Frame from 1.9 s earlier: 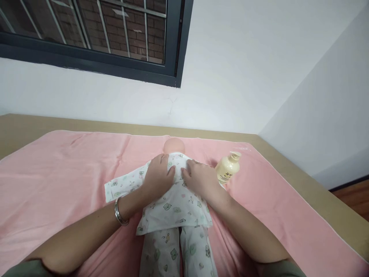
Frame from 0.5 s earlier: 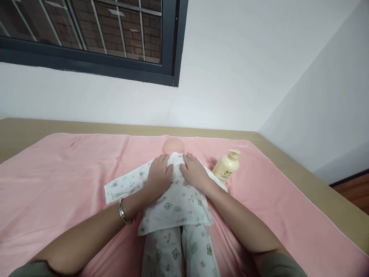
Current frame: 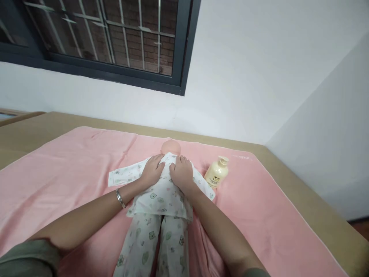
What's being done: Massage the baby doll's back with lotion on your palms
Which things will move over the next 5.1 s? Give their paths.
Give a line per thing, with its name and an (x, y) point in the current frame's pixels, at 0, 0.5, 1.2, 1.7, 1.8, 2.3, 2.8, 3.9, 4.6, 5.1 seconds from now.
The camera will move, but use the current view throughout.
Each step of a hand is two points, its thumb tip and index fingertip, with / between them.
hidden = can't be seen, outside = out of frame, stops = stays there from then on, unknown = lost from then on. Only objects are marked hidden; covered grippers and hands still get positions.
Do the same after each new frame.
right hand: (174, 163)/(177, 157) (175, 164)/(177, 161) (177, 163)/(176, 157) (176, 163)/(177, 157) (177, 163)/(177, 157) (177, 165)/(176, 159) (176, 165)/(177, 159) (177, 164)/(176, 157) (184, 178)/(185, 164) (167, 168)/(170, 157)

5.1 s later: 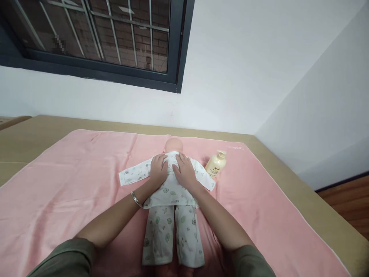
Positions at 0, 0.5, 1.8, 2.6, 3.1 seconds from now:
left hand: (166, 160)/(168, 156) (170, 163)/(170, 154) (162, 162)/(161, 153) (164, 175)/(161, 163) (164, 154)/(154, 140)
right hand: (173, 163)/(175, 154) (175, 167)/(177, 158) (173, 170)/(172, 159) (172, 174)/(171, 162) (176, 203)/(168, 196)

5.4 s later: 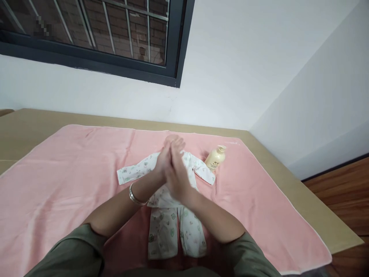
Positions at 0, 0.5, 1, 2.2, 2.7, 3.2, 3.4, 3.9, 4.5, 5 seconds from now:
right hand: (170, 156)/(174, 137) (170, 151)/(169, 138) (177, 145)/(178, 135) (172, 162)/(175, 151) (175, 165)/(172, 155) (171, 172)/(173, 157) (172, 174)/(172, 161) (176, 156)/(183, 149) (177, 160)/(180, 152) (176, 161)/(177, 153)

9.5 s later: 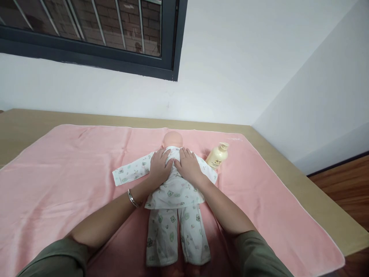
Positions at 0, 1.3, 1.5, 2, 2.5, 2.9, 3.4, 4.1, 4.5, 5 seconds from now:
left hand: (170, 158)/(170, 150) (166, 154)/(166, 146) (172, 162)/(173, 151) (171, 159)/(172, 150) (170, 158)/(169, 148) (170, 158)/(170, 148) (170, 158)/(170, 149) (168, 153)/(170, 146) stops
right hand: (175, 158)/(180, 148) (175, 158)/(174, 151) (180, 150)/(182, 145) (179, 151)/(178, 152) (176, 155)/(177, 149) (176, 155)/(177, 148) (176, 155)/(177, 148) (173, 159)/(169, 154) (175, 158)/(170, 151) (168, 164)/(169, 150)

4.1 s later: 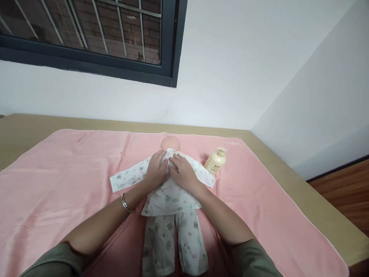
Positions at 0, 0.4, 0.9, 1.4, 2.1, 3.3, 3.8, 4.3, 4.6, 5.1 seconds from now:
left hand: (165, 158)/(168, 152) (165, 158)/(168, 152) (163, 157)/(166, 152) (166, 162)/(168, 154) (196, 142)/(209, 149) unknown
right hand: (171, 165)/(167, 160) (173, 164)/(168, 156) (166, 169)/(167, 155) (171, 165)/(171, 153) (221, 152)/(220, 143) (191, 148)/(196, 135) (163, 187)/(158, 161) (157, 186)/(151, 167) (167, 169)/(164, 159) (171, 176)/(164, 166)

